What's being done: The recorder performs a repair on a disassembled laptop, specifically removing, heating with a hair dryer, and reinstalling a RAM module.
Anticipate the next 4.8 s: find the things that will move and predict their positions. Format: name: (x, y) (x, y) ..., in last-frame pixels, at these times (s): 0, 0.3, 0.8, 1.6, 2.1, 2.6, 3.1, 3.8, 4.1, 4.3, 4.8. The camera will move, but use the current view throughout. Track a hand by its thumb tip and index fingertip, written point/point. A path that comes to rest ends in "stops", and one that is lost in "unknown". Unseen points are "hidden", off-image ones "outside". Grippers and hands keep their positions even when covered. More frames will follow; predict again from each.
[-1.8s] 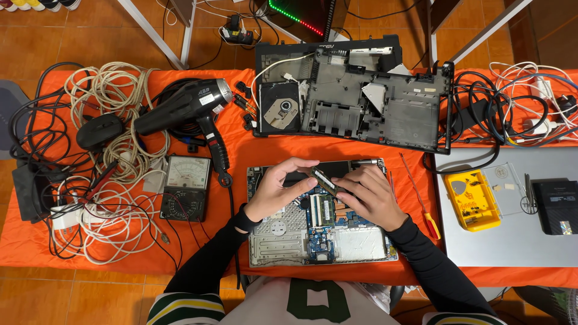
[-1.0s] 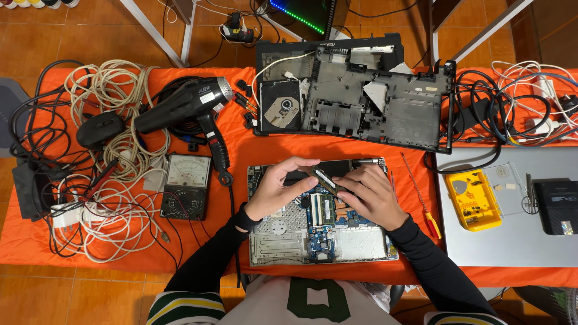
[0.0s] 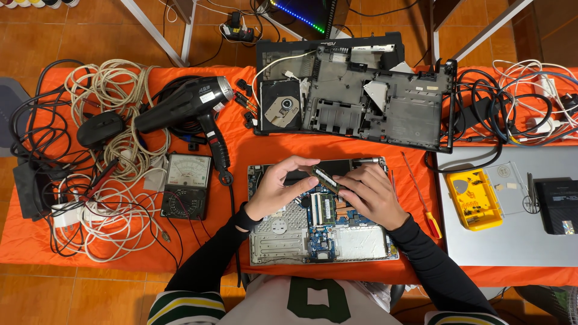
right hand: (339, 192)/(340, 179) (339, 192)/(339, 178) (337, 192)/(338, 170) (340, 187)/(344, 166) stops

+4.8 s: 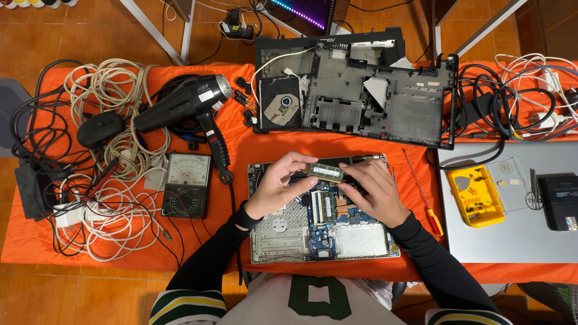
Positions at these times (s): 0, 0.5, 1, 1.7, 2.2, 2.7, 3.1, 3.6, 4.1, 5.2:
green RAM module with white label: (325, 172) (325, 172) (325, 173) (325, 173) (325, 173) (325, 174) (325, 174) (328, 170) (307, 149) (324, 194)
left hand: (314, 183)/(316, 163) (315, 183)/(317, 164) (314, 184)/(316, 165) (314, 184)/(316, 165) (314, 184)/(316, 165) (315, 185)/(317, 166) (314, 184)/(316, 165) (315, 181)/(316, 162) (295, 160)/(293, 145) (323, 189)/(322, 155)
right hand: (341, 187)/(343, 166) (340, 187)/(343, 166) (340, 187)/(343, 167) (339, 188)/(343, 166) (340, 188)/(343, 167) (340, 188)/(344, 167) (340, 188)/(344, 167) (342, 184)/(344, 164) (344, 178)/(347, 158) (332, 204)/(332, 181)

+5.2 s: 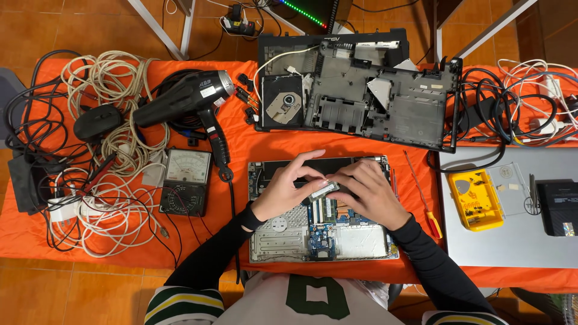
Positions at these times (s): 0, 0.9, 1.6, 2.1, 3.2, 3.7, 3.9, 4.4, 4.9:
green RAM module with white label: (323, 190) (316, 168) (316, 169) (315, 169) (315, 169) (321, 163) stops
red multimeter probe: (99, 170) (99, 170) (99, 170) (99, 170) (99, 170) (99, 170) (99, 170) (99, 170) (105, 159)
black multimeter probe: (91, 172) (91, 172) (91, 172) (91, 172) (91, 172) (91, 172) (91, 172) (91, 172) (98, 158)
left hand: (322, 185)/(322, 151) (310, 178)/(307, 162) (307, 175)/(309, 163) (307, 175)/(307, 161) (311, 179)/(309, 173) (277, 183)/(286, 167) (193, 173)/(194, 166) (86, 207)/(71, 194) (107, 177)/(100, 154)
right hand: (331, 200)/(331, 177) (338, 181)/(341, 163) (340, 178)/(342, 163) (344, 174)/(346, 160) (353, 171)/(347, 158) (357, 168)/(354, 157) (363, 164)/(360, 153) (365, 161)/(360, 155) (359, 166)/(355, 157)

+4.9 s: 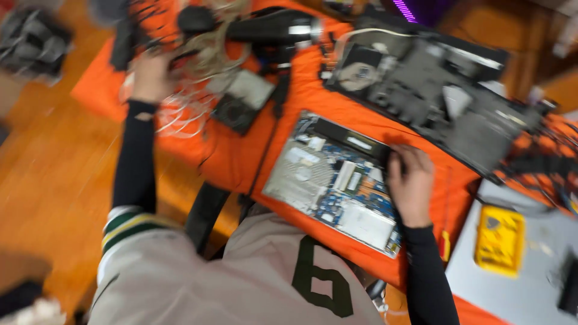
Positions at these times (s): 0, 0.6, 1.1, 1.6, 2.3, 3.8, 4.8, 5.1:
red multimeter probe: (183, 55) (172, 59) (352, 99) (395, 164) (337, 89) (351, 120) (354, 129) (352, 129)
black multimeter probe: (179, 52) (169, 56) (265, 90) (412, 142) (419, 148) (390, 151) stops
left hand: (178, 72)/(181, 50) (167, 66)/(155, 62) (315, 116)/(333, 101) (391, 170)/(409, 152) (342, 92)/(344, 90) (357, 127)/(356, 123) (356, 138)/(361, 127) (358, 136)/(357, 128)
right hand: (395, 156)/(394, 147) (392, 153)/(392, 142) (379, 158)/(404, 132) (395, 155)/(406, 135) (413, 147)/(416, 142) (378, 151)/(379, 142) stops

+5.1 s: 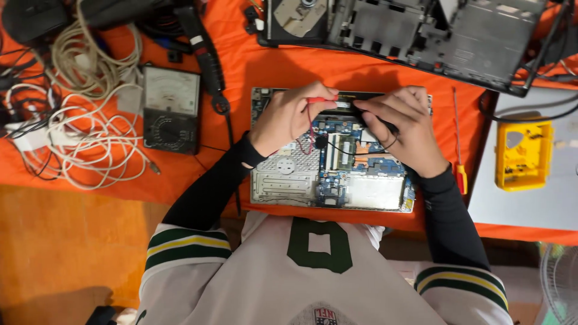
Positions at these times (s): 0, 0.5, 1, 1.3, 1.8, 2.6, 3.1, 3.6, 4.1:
red multimeter probe: (321, 100) (321, 102) (323, 106) (319, 108) (317, 108) (311, 103) stops
black multimeter probe: (375, 118) (375, 119) (376, 119) (377, 120) (380, 122) (382, 125) (381, 125) (390, 126) (387, 127)
left hand: (331, 104)/(327, 95) (330, 106)/(326, 95) (322, 107)/(328, 97) (323, 109)/(325, 98) (321, 112)/(327, 100) (315, 114)/(315, 105) (314, 106)/(315, 97) (320, 108)/(321, 97) (318, 111)/(315, 101)
right hand: (362, 117)/(359, 105) (362, 118)/(359, 109) (364, 119)/(361, 108) (365, 119)/(361, 108) (367, 123)/(363, 110) (368, 130)/(366, 112) (370, 126)/(366, 114) (378, 129)/(374, 112) (374, 129)/(370, 114)

